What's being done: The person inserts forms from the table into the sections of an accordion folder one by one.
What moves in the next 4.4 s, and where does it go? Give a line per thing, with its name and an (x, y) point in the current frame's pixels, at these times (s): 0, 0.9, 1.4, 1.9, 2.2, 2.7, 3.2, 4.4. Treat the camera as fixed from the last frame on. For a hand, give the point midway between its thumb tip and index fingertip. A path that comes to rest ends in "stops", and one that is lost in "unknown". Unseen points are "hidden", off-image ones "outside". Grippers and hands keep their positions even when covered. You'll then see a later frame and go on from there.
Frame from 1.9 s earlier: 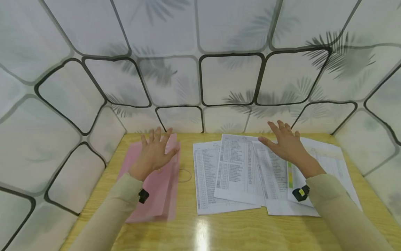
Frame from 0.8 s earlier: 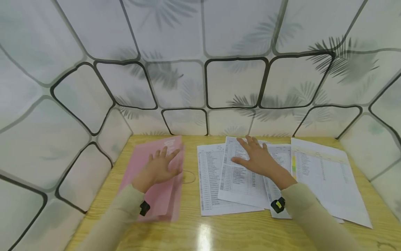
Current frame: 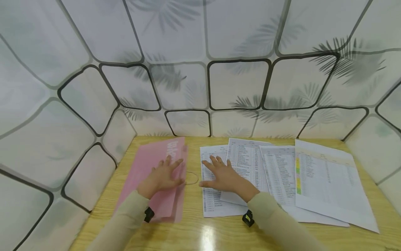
left hand: (183, 169) (181, 169) (178, 164) (166, 156) (157, 150) (149, 148) (146, 147) (152, 150)
right hand: (201, 171) (184, 185) stops

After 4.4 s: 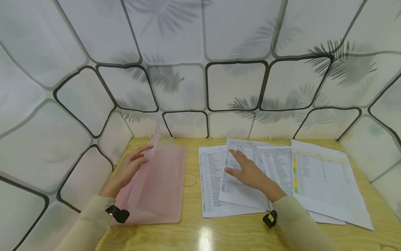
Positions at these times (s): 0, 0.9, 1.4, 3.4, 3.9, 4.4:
form with yellow and green highlights: (326, 181) (326, 181) (326, 181) (308, 169) (288, 165) (266, 161)
right hand: (228, 159) (309, 159) (347, 168) (339, 173) (316, 168) (292, 162)

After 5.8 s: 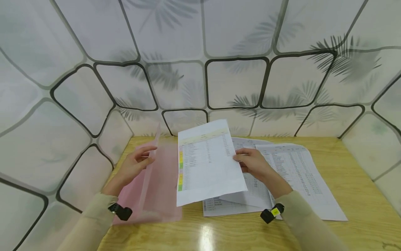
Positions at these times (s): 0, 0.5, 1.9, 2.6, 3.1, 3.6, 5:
form with yellow and green highlights: (207, 161) (195, 162) (170, 170) (163, 172) (159, 173) stops
right hand: (233, 154) (221, 155) (188, 163) (178, 167) (171, 170) (167, 170) (186, 165)

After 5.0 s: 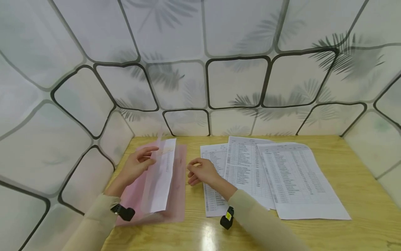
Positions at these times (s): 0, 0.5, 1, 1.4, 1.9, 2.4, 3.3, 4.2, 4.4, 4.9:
black-and-white printed form: (296, 178) (296, 178) (296, 178) (296, 178) (296, 178) (296, 178) (296, 178) hidden hidden (280, 174)
right hand: (187, 166) (215, 159) (243, 154) (267, 155) (297, 161) (311, 165) (313, 178) unknown

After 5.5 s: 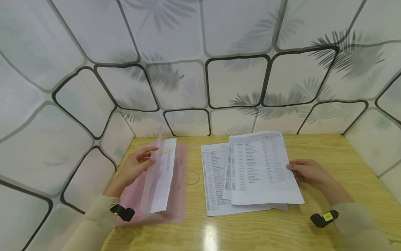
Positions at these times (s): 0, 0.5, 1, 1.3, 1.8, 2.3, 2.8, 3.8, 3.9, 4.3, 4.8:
black-and-white printed form: (263, 167) (246, 167) (230, 167) (219, 167) (208, 169) (199, 170) (193, 170) (189, 173) (188, 174) stops
right hand: (286, 166) (270, 164) (252, 161) (243, 160) (232, 160) (225, 159) (216, 161) (208, 162) (208, 162) (207, 163) (203, 162)

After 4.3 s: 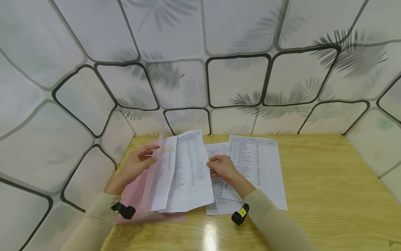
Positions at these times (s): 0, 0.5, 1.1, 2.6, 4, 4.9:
black-and-white printed form: (187, 173) (185, 174) (184, 173) (177, 178) (175, 181) (175, 181)
right hand: (207, 162) (203, 162) (204, 163) (183, 173) (182, 170) (227, 156)

